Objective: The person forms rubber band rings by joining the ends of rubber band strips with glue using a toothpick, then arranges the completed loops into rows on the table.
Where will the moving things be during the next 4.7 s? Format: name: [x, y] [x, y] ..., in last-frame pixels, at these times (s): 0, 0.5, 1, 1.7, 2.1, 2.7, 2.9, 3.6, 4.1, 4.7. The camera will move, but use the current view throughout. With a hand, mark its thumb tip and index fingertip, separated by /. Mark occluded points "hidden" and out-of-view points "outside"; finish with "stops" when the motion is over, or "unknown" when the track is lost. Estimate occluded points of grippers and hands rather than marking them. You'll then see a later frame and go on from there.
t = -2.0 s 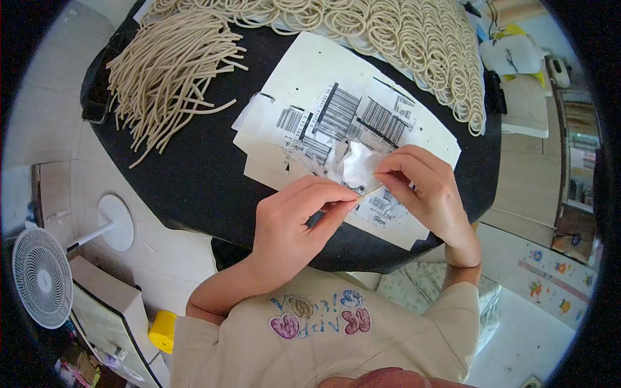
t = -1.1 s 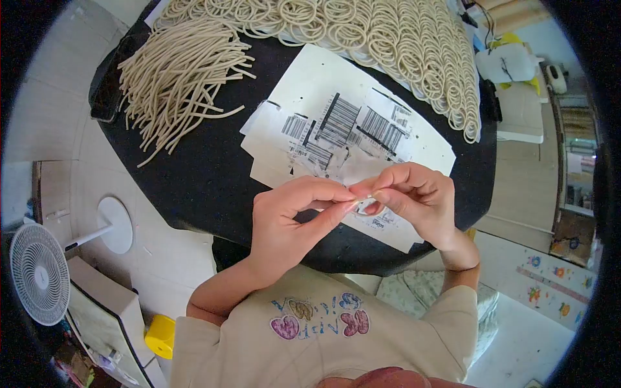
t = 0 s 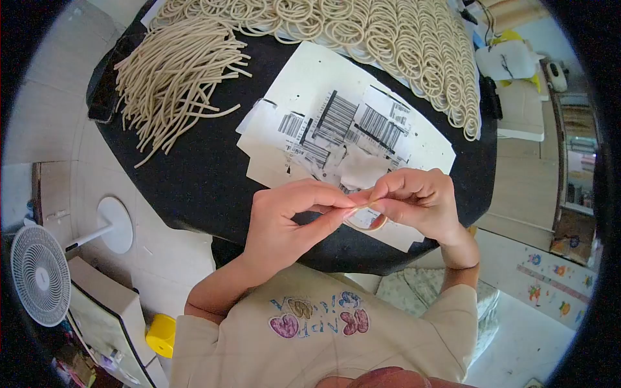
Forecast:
beige rubber band strip: [366, 230] [363, 231] [344, 235] [327, 295] [317, 13] outside outside hidden hidden hidden
beige rubber band strip: [209, 116] [209, 116] [209, 116] [209, 116] [209, 116] [221, 128] [218, 134] [381, 196] [376, 195] [374, 195]
left hand: [343, 212]/[348, 201] [341, 209]/[346, 200] [331, 201]/[334, 191] [305, 221]/[309, 209] [211, 124]/[204, 95] [215, 128]/[206, 122] [210, 140]/[201, 134] [334, 206]/[339, 194] [345, 205]/[351, 192] [341, 202]/[346, 189]
right hand: [379, 204]/[370, 196] [377, 204]/[368, 196] [368, 203]/[359, 186] [317, 220]/[307, 207] [365, 16]/[364, 20] [365, 8]/[369, 8] [332, 115]/[325, 90] [416, 208]/[412, 194] [390, 183]/[387, 172] [386, 184]/[382, 176]

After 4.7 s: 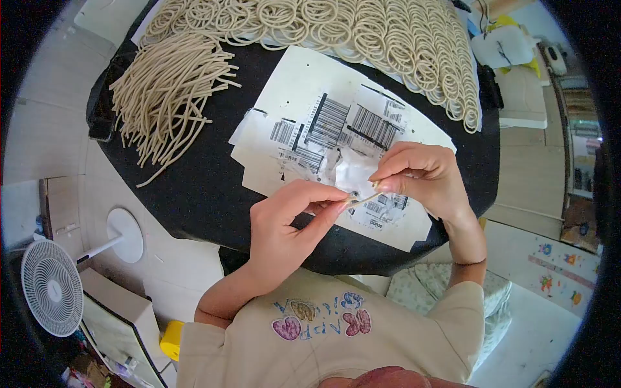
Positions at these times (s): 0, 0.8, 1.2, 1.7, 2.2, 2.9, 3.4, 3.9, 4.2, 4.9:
beige rubber band strip: [370, 197] [365, 194] [365, 194] [363, 193] [357, 213] [358, 222] [357, 224] [351, 226] [348, 230] [352, 257]
left hand: [336, 206]/[339, 193] [342, 206]/[343, 198] [339, 208]/[342, 200] [339, 209]/[343, 200] [339, 208]/[340, 199] [336, 211]/[340, 201] [335, 211]/[339, 201] [332, 208]/[335, 198] [329, 209]/[333, 196] [313, 229]/[314, 216]
right hand: [380, 186]/[376, 177] [380, 184]/[378, 175] [377, 181]/[379, 171] [376, 181]/[378, 171] [373, 196]/[361, 187] [372, 199]/[356, 191] [370, 199]/[355, 192] [365, 200]/[354, 187] [364, 201]/[353, 186] [343, 208]/[336, 195]

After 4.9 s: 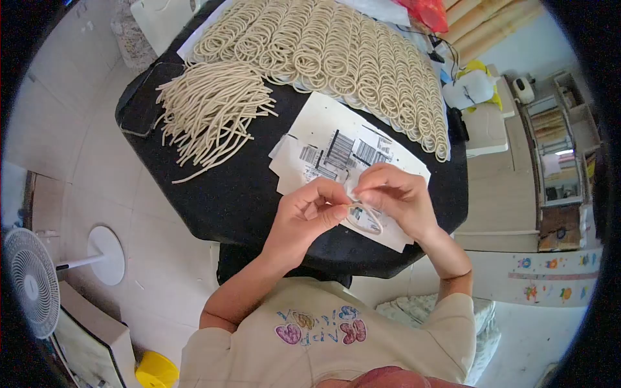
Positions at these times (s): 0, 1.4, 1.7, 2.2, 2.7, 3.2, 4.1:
beige rubber band strip: [372, 232] [340, 67] [340, 67] hidden hidden hidden hidden
beige rubber band strip: [214, 165] [214, 165] [188, 178] [346, 202] [365, 218] [369, 206] [370, 206]
left hand: [345, 211]/[346, 202] [253, 151]/[246, 145] [251, 149]/[244, 148] [345, 204]/[346, 187] [352, 204]/[355, 195] [355, 208]/[356, 198] [356, 211]/[359, 202]
right hand: [365, 197]/[359, 188] [364, 85]/[365, 84] [362, 169]/[360, 163] [381, 203]/[373, 188] [409, 213]/[399, 202] [386, 196]/[385, 190] [374, 195]/[376, 186]

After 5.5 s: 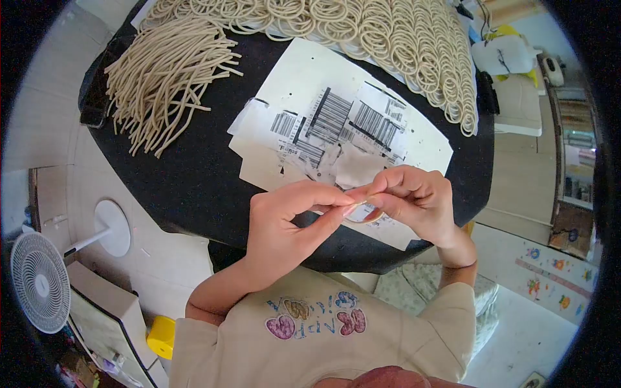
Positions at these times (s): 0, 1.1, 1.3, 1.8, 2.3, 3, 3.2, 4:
beige rubber band strip: [363, 221] [348, 224] [350, 228] [317, 291] [311, 0] [325, 8] outside hidden
beige rubber band strip: [193, 106] [193, 106] [193, 106] [193, 106] [193, 106] [196, 126] [162, 132] [384, 206]
left hand: [342, 209]/[346, 199] [331, 203]/[339, 192] [333, 209]/[337, 197] [298, 215]/[305, 205] [184, 128]/[172, 107] [189, 128]/[176, 123] [158, 128]/[149, 127] [328, 220]/[334, 199]
right hand: [376, 199]/[365, 189] [370, 200]/[361, 182] [375, 207]/[368, 187] [318, 221]/[308, 209] [354, 2]/[357, 8] [357, 8]/[363, 8] [350, 41]/[348, 37] [441, 227]/[434, 214]

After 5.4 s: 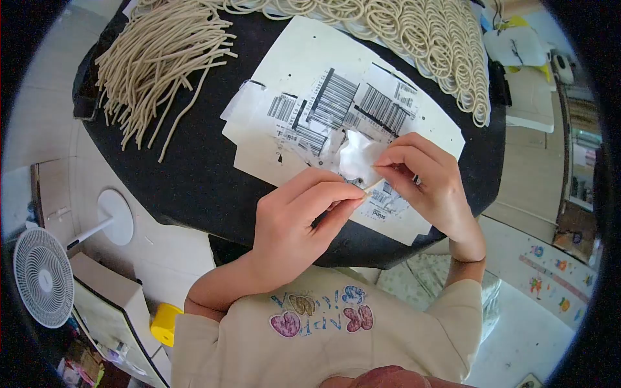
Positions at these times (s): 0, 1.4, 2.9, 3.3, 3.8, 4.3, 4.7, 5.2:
beige rubber band strip: [375, 186] [371, 219] [368, 229] [377, 202] [403, 261] [376, 181] [425, 113] outside
left hand: [352, 202]/[356, 192] [350, 207]/[353, 195] [348, 203]/[351, 193] [351, 202]/[354, 190] [388, 221]/[393, 210] [201, 145]/[200, 123] [196, 124]/[187, 101] [198, 101]/[187, 76]
right hand: [385, 172]/[389, 164] [393, 193]/[381, 183] [388, 197]/[377, 186] [396, 195]/[387, 177] [394, 220]/[391, 209] [426, 168]/[425, 160] [471, 112]/[465, 105] outside

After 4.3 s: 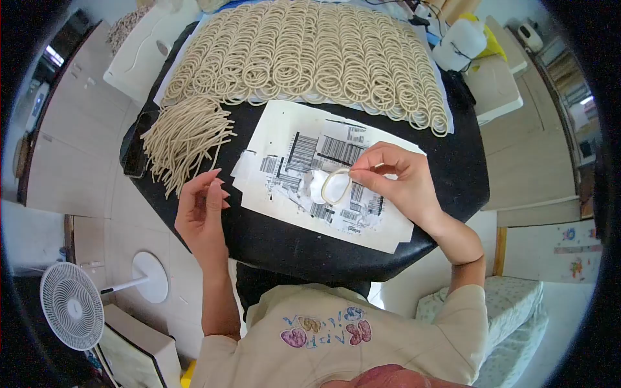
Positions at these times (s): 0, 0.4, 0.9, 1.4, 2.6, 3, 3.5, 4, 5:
beige rubber band strip: [324, 194] [355, 140] [409, 18] [404, 23] hidden hidden hidden hidden hidden
beige rubber band strip: [215, 157] [215, 157] [215, 157] [215, 157] [215, 157] [215, 157] [215, 157] [227, 160] [311, 217]
left hand: [216, 184]/[215, 173] [215, 177]/[208, 164] [215, 165]/[207, 150] [215, 166]/[208, 150] [217, 172]/[211, 155] [216, 170]/[208, 155] [216, 168]/[206, 155] [217, 165]/[207, 166] [308, 227]/[304, 204]
right hand: [356, 176]/[356, 171] [388, 125]/[385, 122] [412, 14]/[416, 16] [408, 21]/[415, 22] [100, 32]/[72, 77] [93, 49]/[73, 109] [249, 101]/[242, 140] [370, 111]/[362, 130] [319, 234]/[295, 194]

